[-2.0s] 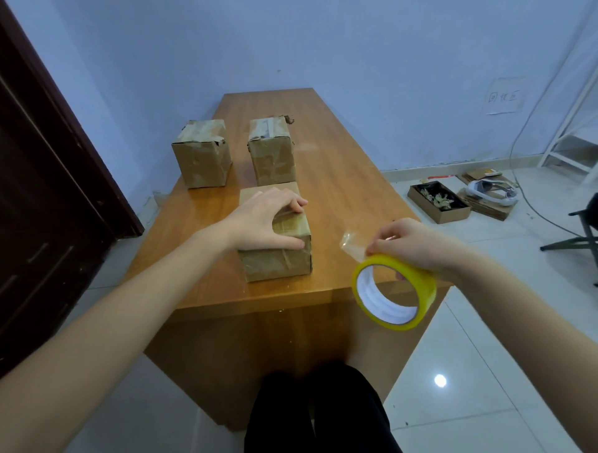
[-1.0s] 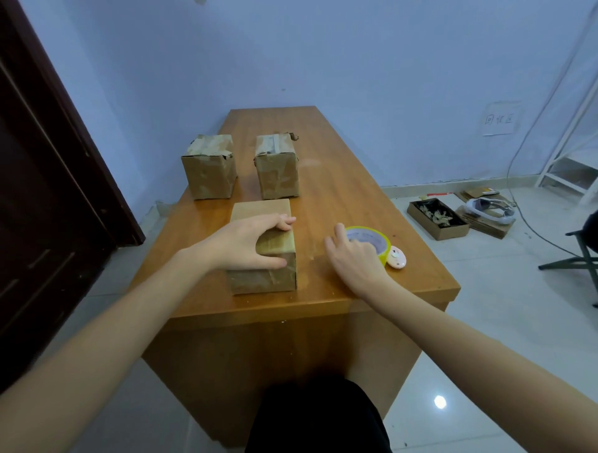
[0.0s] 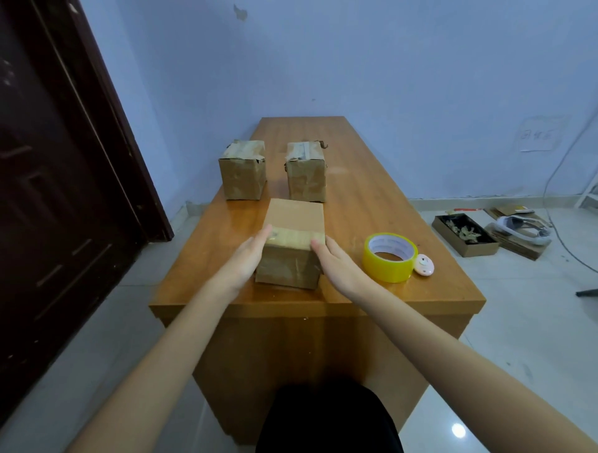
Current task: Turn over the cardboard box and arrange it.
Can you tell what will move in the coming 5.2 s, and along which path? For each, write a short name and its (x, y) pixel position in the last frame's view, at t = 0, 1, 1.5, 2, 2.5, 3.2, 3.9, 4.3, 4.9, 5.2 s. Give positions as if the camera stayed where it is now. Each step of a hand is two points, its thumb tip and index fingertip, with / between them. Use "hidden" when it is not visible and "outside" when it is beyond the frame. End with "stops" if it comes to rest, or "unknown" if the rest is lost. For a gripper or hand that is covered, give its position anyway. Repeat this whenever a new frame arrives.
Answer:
brown cardboard box: (292, 244) (290, 237) (273, 248) (276, 244) (286, 242) (303, 233) (314, 251) stops
left hand: (271, 222)/(276, 232) (289, 253)/(269, 205) (250, 249)/(237, 208) (244, 227)/(222, 211) (282, 217)/(275, 210) (287, 240)/(276, 226) (288, 261)/(288, 231) (288, 260)/(292, 239) (289, 263)/(291, 244) (288, 258)/(292, 246)
right hand: (313, 234)/(314, 230) (309, 211)/(324, 204) (307, 248)/(325, 220) (295, 253)/(313, 216) (305, 250)/(311, 236) (311, 260)/(313, 211) (328, 272)/(307, 241) (313, 263)/(302, 235) (307, 266)/(300, 255) (306, 275)/(296, 244)

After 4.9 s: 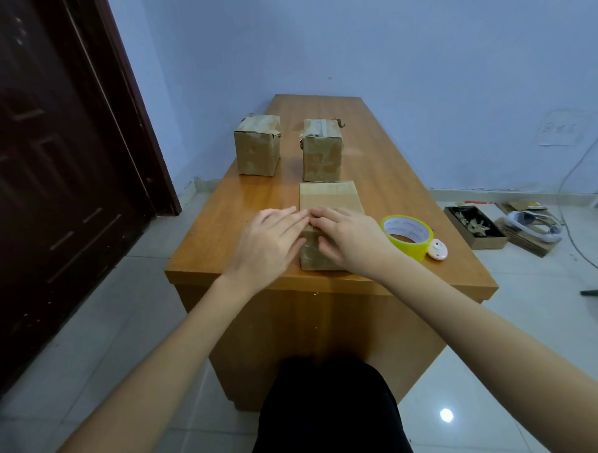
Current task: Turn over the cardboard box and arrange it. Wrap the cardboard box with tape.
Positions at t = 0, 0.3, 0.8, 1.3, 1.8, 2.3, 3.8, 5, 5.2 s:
yellow tape roll: (406, 238) (406, 238) (406, 238) (406, 238) (402, 238) (418, 207) (374, 168) (350, 180) (353, 176)
left hand: (305, 237)/(307, 219) (304, 231)/(308, 220) (301, 241)/(307, 226) (307, 235)/(304, 218) (316, 230)/(317, 221) (340, 203)/(334, 181) (284, 165)/(293, 183) (300, 176)/(309, 178) (288, 159)/(307, 178)
right hand: (323, 241)/(315, 231) (321, 249)/(313, 219) (323, 252)/(314, 225) (320, 255)/(309, 217) (388, 254)/(413, 214) (405, 230)/(432, 180) (370, 154)/(378, 161) (357, 169)/(356, 176) (355, 167)/(360, 163)

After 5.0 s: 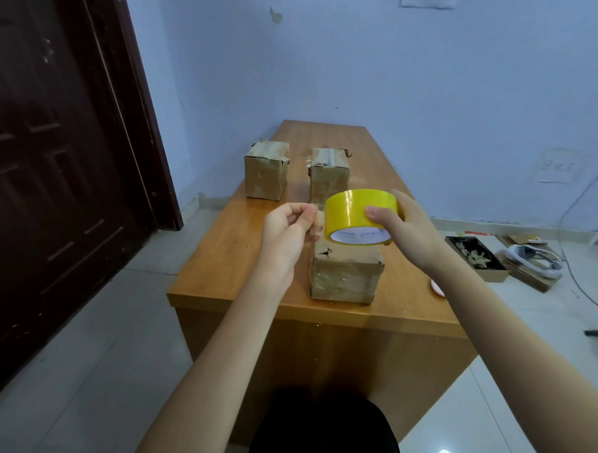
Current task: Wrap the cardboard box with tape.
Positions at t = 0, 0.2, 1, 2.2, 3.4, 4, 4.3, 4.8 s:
yellow tape roll: (361, 217) (365, 213) (366, 222) (355, 229) (353, 230) (354, 230) (355, 229) (361, 229)
left hand: (310, 208)/(319, 211) (299, 191)/(317, 210) (298, 217)/(299, 224) (310, 241)/(308, 245) (300, 249)/(312, 270) (331, 261)/(312, 240) (336, 260)/(317, 233) (335, 263)/(317, 232)
right hand: (369, 207)/(366, 211) (366, 205)/(370, 200) (384, 217)/(387, 198) (349, 212)/(342, 201) (351, 212)/(343, 199) (352, 211)/(345, 200) (354, 217)/(342, 195) (367, 240)/(370, 231)

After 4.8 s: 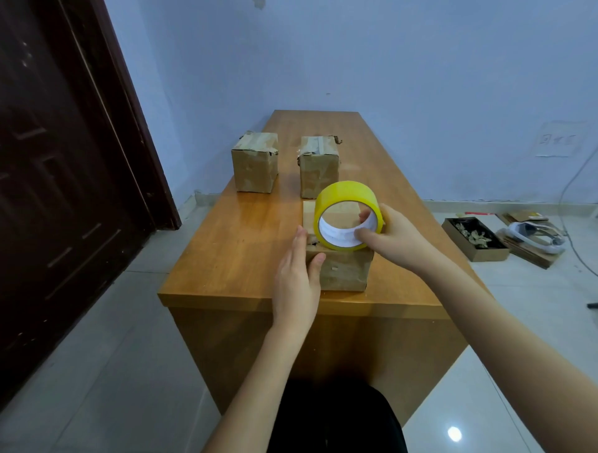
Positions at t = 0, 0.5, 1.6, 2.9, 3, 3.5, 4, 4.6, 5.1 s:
yellow tape roll: (348, 217) (343, 216) (368, 217) (371, 215) (373, 215) (385, 217) (400, 235) (396, 234) (396, 240)
left hand: (324, 252)/(305, 223) (320, 253)/(297, 222) (314, 256)/(304, 235) (332, 249)/(323, 220) (332, 250)/(323, 222) (327, 257)/(319, 230) (334, 248)/(328, 216) (348, 264)/(352, 234) (363, 268)/(354, 236)
right hand: (356, 228)/(359, 218) (358, 220)/(362, 216) (382, 222)/(388, 210) (365, 229)/(369, 224) (369, 231)/(366, 228) (382, 230)/(379, 229) (384, 252)/(383, 241) (383, 253)/(381, 243) (381, 259)/(378, 255)

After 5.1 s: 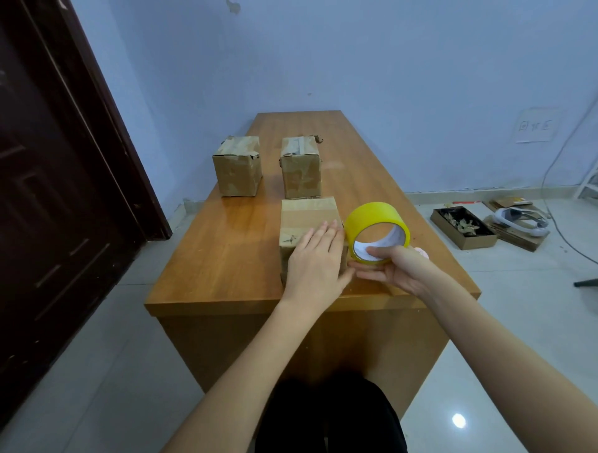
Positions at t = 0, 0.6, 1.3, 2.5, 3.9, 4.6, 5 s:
brown cardboard box: (313, 243) (315, 233) (294, 240) (288, 243) (289, 238) (286, 236) (286, 233)
yellow tape roll: (377, 234) (356, 198) (321, 204) (324, 205) (348, 228) (347, 227) (343, 219)
left hand: (346, 263)/(335, 233) (342, 239)/(319, 211) (293, 238)/(275, 217) (282, 241)/(264, 222) (292, 240)/(279, 204) (321, 246)/(306, 210) (313, 252)/(301, 219)
right hand: (363, 253)/(361, 249) (338, 216)/(331, 219) (327, 218)/(324, 210) (328, 218)/(331, 208) (332, 242)/(331, 236) (332, 242)/(327, 241) (322, 230)/(322, 236)

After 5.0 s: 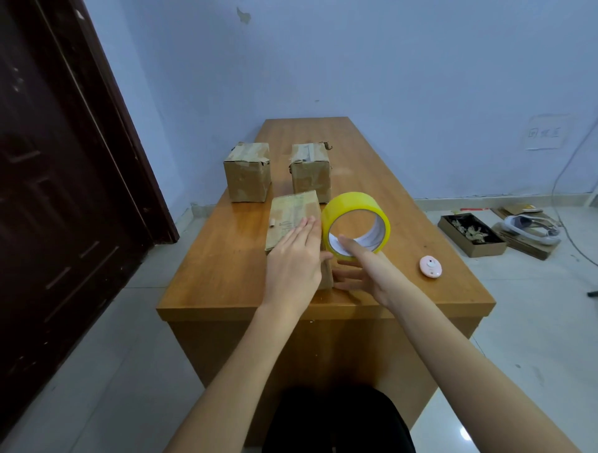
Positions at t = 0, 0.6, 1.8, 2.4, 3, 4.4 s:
brown cardboard box: (298, 240) (295, 241) (311, 253) (317, 251) stops
yellow tape roll: (355, 226) (344, 231) (336, 221) (353, 222) (348, 224) (379, 248)
left hand: (325, 259)/(313, 226) (305, 239)/(287, 210) (296, 257)/(282, 236) (307, 256)/(280, 228) (317, 257)/(297, 240) (321, 260)/(304, 239)
right hand: (334, 237)/(333, 242) (339, 246)/(339, 243) (335, 233)/(338, 228) (358, 230)/(354, 229) (350, 232)/(353, 227) (361, 261)/(358, 256)

